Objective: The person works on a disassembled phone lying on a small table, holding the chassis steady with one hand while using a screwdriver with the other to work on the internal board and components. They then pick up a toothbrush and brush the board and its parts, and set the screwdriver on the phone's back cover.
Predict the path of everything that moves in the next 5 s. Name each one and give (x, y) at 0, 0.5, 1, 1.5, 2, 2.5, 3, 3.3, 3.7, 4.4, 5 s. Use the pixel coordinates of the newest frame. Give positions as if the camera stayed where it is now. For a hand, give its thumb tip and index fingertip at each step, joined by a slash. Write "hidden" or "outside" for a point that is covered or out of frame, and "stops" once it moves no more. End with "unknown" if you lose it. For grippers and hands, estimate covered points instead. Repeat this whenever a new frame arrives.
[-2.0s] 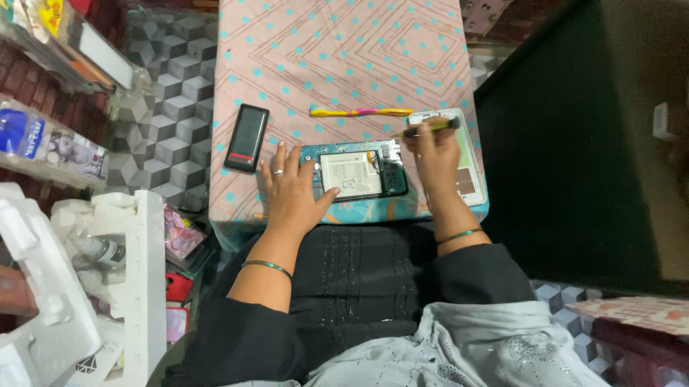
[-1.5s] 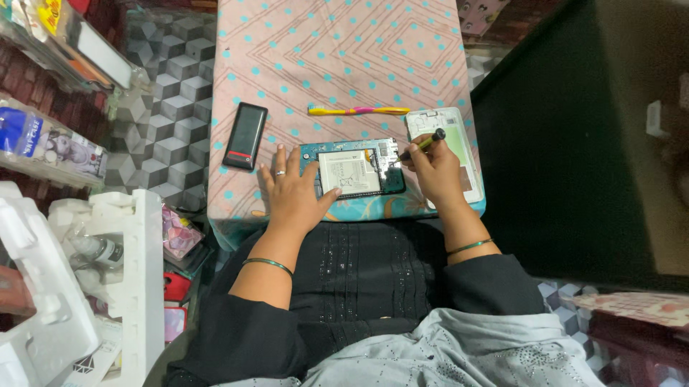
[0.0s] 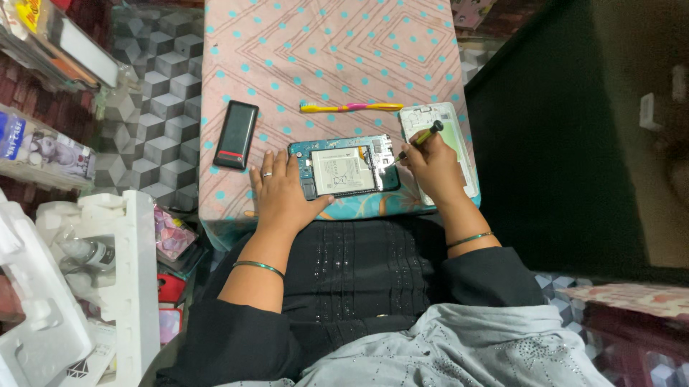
yellow-green and black screwdriver: (418, 141) (426, 145) (427, 142) (416, 139) (413, 141) (439, 137) (396, 147) (396, 146) (452, 132) (439, 134) (455, 134)
right hand: (406, 147)/(413, 144) (413, 147)/(414, 148) (416, 143)/(417, 140) (405, 140)/(405, 135) (399, 140)/(400, 133) (427, 133)/(428, 130) (381, 148)/(379, 136) (384, 146)/(383, 138) (445, 127)/(444, 122) (430, 130)/(428, 130) (444, 130)/(442, 128)

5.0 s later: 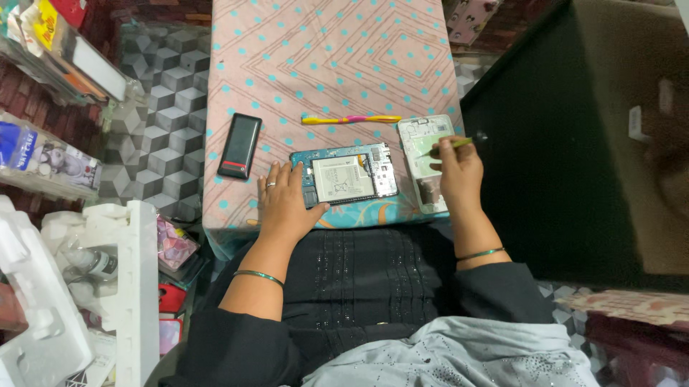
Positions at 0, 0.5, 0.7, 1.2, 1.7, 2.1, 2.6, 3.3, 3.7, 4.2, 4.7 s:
yellow-green and black screwdriver: (452, 145) (426, 150) (420, 153) (418, 152) (417, 155) (415, 155) stops
right hand: (441, 142)/(440, 139) (414, 158)/(444, 128) (412, 162)/(433, 133) (407, 163)/(428, 135) (408, 164)/(429, 135) (408, 164)/(426, 135) (401, 160)/(414, 133) (408, 164)/(420, 132) (411, 162)/(428, 132) (406, 162)/(424, 135) (413, 162)/(420, 134)

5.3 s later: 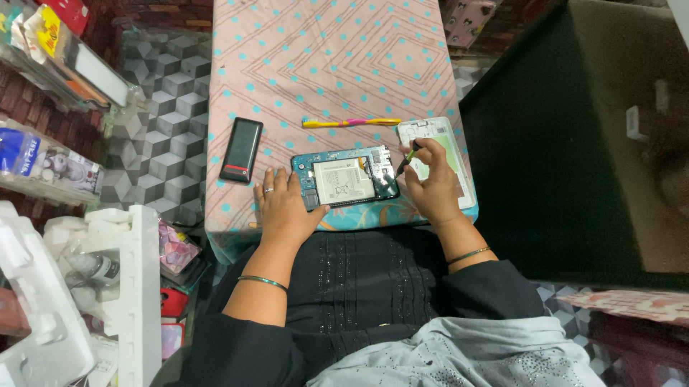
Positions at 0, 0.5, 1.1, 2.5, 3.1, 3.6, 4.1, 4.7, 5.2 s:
yellow-green and black screwdriver: (408, 157) (412, 158) (412, 158) (411, 157) (412, 155) (413, 155) (412, 155) (432, 141) (419, 140)
right hand: (405, 169)/(421, 141) (406, 168)/(424, 143) (406, 167)/(429, 141) (404, 168)/(423, 141) (406, 166)/(426, 139) (406, 168)/(427, 139) (404, 167)/(424, 139) (423, 147)/(455, 126) (412, 145)/(438, 123)

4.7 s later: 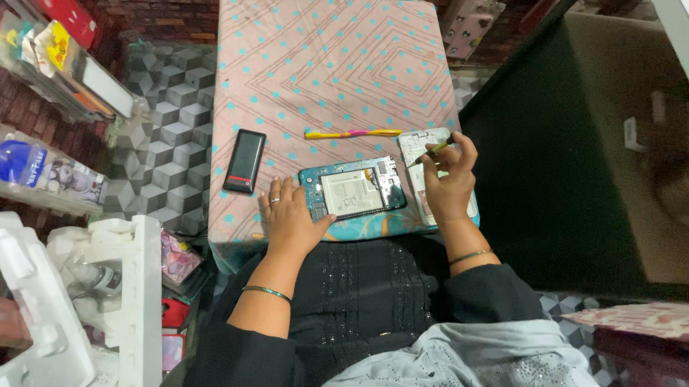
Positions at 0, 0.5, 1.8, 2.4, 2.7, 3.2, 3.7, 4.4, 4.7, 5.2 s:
yellow-green and black screwdriver: (433, 151) (419, 149) (408, 148) (412, 145) (408, 148) (437, 145) (338, 185) (330, 178) stops
left hand: (333, 219)/(299, 187) (334, 221)/(302, 184) (332, 219)/(303, 187) (327, 217)/(305, 194) (329, 219)/(307, 193) (328, 225)/(310, 194) (325, 212)/(313, 189) stops
right hand: (424, 157)/(455, 136) (413, 154)/(438, 133) (401, 152)/(420, 131) (407, 154)/(429, 129) (405, 155)/(421, 132) (431, 145)/(470, 127) (334, 191)/(346, 168) (328, 185)/(341, 161) stops

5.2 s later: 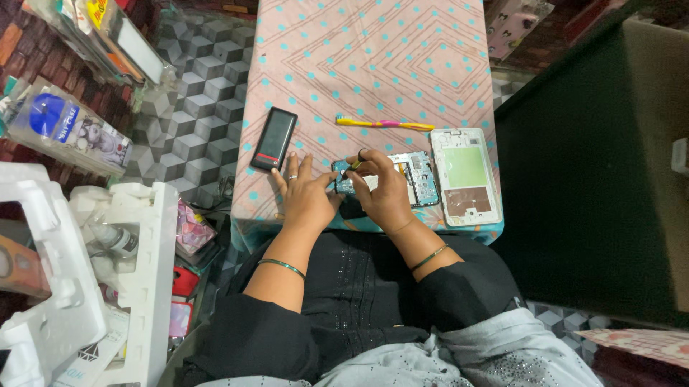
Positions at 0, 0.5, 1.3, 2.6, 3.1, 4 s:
right hand: (349, 176)/(366, 154) (349, 176)/(363, 153) (344, 172)/(355, 145) stops

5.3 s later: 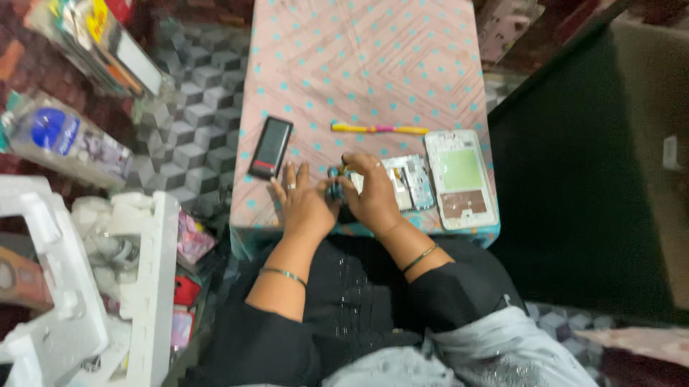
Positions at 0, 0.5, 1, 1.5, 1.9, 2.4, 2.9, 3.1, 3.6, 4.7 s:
yellow-green and black screwdriver: (341, 171) (341, 169) (342, 171) (336, 177) (344, 171) (345, 170) (341, 169) (400, 154) (443, 154) (343, 167)
left hand: (337, 205)/(333, 182) (335, 205)/(330, 182) (337, 204)/(332, 181) (334, 200)/(332, 184) (336, 204)/(331, 183) (334, 204)/(331, 180) (335, 206)/(333, 179) (337, 200)/(333, 176) (350, 220)/(332, 181) (330, 200)/(329, 184)
right hand: (340, 182)/(347, 159) (340, 179)/(348, 154) (341, 180)/(349, 156) (334, 183)/(337, 165) (343, 182)/(352, 156) (342, 182)/(355, 156) (335, 177)/(348, 151) (390, 157)/(422, 133) (435, 159)/(464, 137) (339, 175)/(354, 150)

